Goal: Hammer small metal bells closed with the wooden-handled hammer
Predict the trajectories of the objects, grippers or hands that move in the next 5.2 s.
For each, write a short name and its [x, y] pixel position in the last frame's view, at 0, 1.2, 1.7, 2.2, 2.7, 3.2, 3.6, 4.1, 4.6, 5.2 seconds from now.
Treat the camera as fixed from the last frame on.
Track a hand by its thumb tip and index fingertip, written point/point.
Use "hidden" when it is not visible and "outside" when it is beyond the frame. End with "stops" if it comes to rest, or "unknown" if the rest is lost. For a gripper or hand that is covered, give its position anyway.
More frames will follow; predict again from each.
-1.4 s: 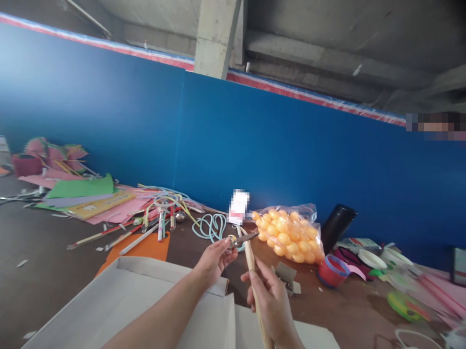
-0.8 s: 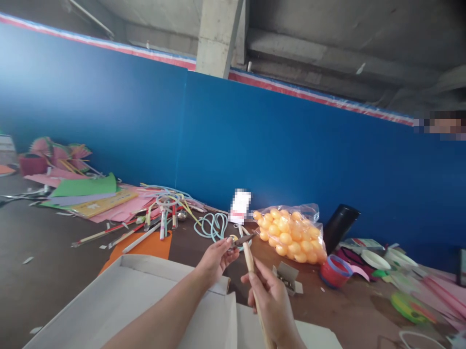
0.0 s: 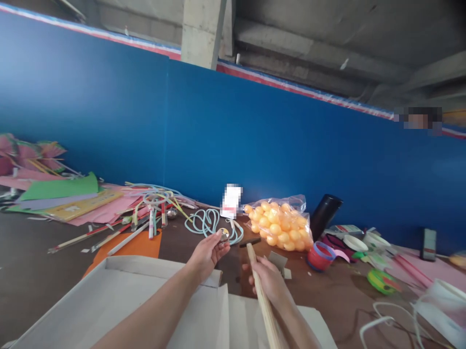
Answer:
wooden-handled hammer: [261, 291] [240, 292] stops
left hand: [221, 233]/[224, 234] [225, 233]/[227, 236] [225, 234]/[226, 236] [225, 234]/[228, 236] [225, 234]/[228, 237] [226, 234]/[227, 237] [225, 234]/[228, 237] [226, 234]/[228, 237] [226, 236]/[229, 235] [230, 238]/[233, 239]
right hand: [251, 261]/[246, 263] [275, 264]/[275, 270] [275, 264]/[275, 269] [275, 262]/[274, 265] [274, 263]/[274, 270] [271, 263]/[272, 269] [274, 262]/[272, 269] [274, 263]/[273, 269] [270, 250]/[268, 255] [279, 258]/[277, 265]

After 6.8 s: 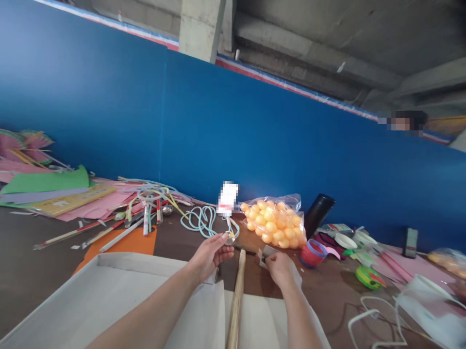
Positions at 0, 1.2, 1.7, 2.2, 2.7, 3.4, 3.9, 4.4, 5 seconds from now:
left hand: [227, 236]/[229, 236] [227, 236]/[229, 236] [224, 235]/[229, 235] [228, 237]/[234, 234] [230, 239]/[235, 235] [232, 241]/[237, 238] [232, 241]/[238, 239] [231, 241]/[237, 238] [234, 242]/[238, 242]
right hand: [269, 259]/[266, 264] [274, 258]/[274, 264] [253, 238]/[253, 241] [242, 239]/[241, 237] [238, 241]/[235, 239] [240, 241]/[239, 242] [242, 242]/[241, 249] [245, 241]/[243, 241] [241, 242]/[239, 242]

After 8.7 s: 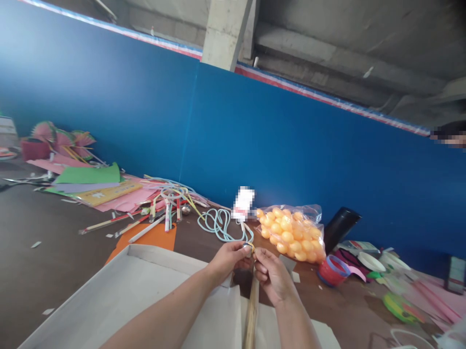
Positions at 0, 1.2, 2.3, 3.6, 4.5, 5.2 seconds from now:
wooden-handled hammer: [253, 299] [253, 299] [253, 299] [269, 295] [272, 275] [269, 277]
small metal bell on a wooden piece: [249, 250] [247, 248] [246, 248] [239, 239] stops
left hand: [251, 248]/[255, 251] [250, 248]/[254, 249] [250, 249]/[254, 249] [238, 238]/[241, 234] stops
right hand: [258, 249]/[257, 254] [256, 250]/[255, 253] [254, 249]/[256, 256] [260, 270]/[256, 268] [264, 262]/[266, 240] [261, 264]/[261, 243]

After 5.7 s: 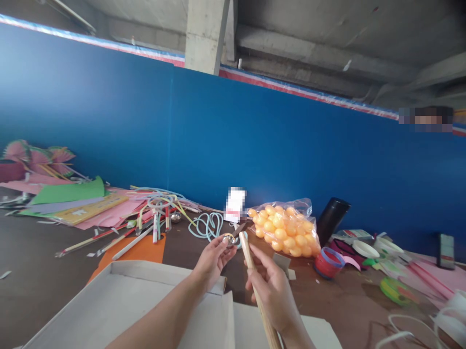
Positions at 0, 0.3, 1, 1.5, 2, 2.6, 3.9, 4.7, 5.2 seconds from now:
wooden-handled hammer: [256, 280] [256, 278] [255, 281] [254, 282] [257, 283] [254, 284] [266, 289] [256, 310] [255, 300]
right hand: [250, 266]/[250, 244] [252, 265]/[254, 242] [251, 263]/[251, 243] [249, 263]/[249, 244] [254, 261]/[252, 242] [252, 263]/[250, 244] [262, 259]/[263, 243] [255, 264]/[252, 257] [274, 257]/[270, 250]

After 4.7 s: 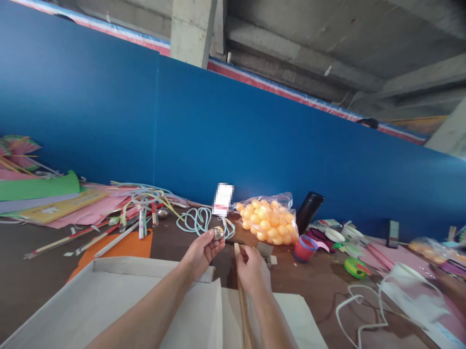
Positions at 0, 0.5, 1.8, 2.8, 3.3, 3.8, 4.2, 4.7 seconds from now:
right hand: [242, 253]/[239, 247] [258, 245]/[256, 240] [262, 252]/[262, 257] [251, 242]/[251, 245] [238, 231]/[238, 231] [233, 240]/[232, 237] [232, 241]/[230, 240] [232, 240]/[230, 241]

